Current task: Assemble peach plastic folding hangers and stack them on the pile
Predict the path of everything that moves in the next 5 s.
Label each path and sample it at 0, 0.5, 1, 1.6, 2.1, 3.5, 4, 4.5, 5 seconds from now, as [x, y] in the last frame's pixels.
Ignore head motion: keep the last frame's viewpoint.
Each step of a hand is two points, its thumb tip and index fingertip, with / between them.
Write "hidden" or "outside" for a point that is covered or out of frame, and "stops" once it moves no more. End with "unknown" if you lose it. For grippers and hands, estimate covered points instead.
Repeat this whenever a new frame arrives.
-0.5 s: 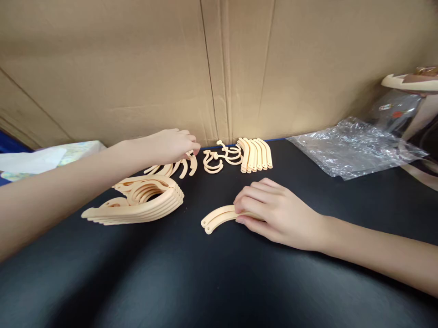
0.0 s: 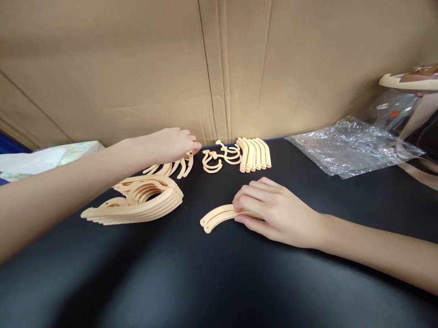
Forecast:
peach hanger arm with hooked end: [190, 161] [191, 161] [216, 178] [235, 265] [228, 248] [227, 247] [217, 251] [212, 252] [212, 252]
pair of curved peach hanger pieces: [229, 212] [230, 211] [230, 211] [231, 203] stops
left hand: [189, 153]/[189, 156] [191, 152]/[190, 158] [199, 177]/[210, 172] [203, 281]/[229, 260] [198, 262]/[223, 242] [217, 267]/[227, 240] [215, 271]/[217, 232] [164, 138]/[155, 143] [172, 150]/[168, 147]
right hand: [237, 214]/[239, 216] [237, 216]/[240, 216] [236, 215]/[240, 214] [237, 206]/[240, 209] stops

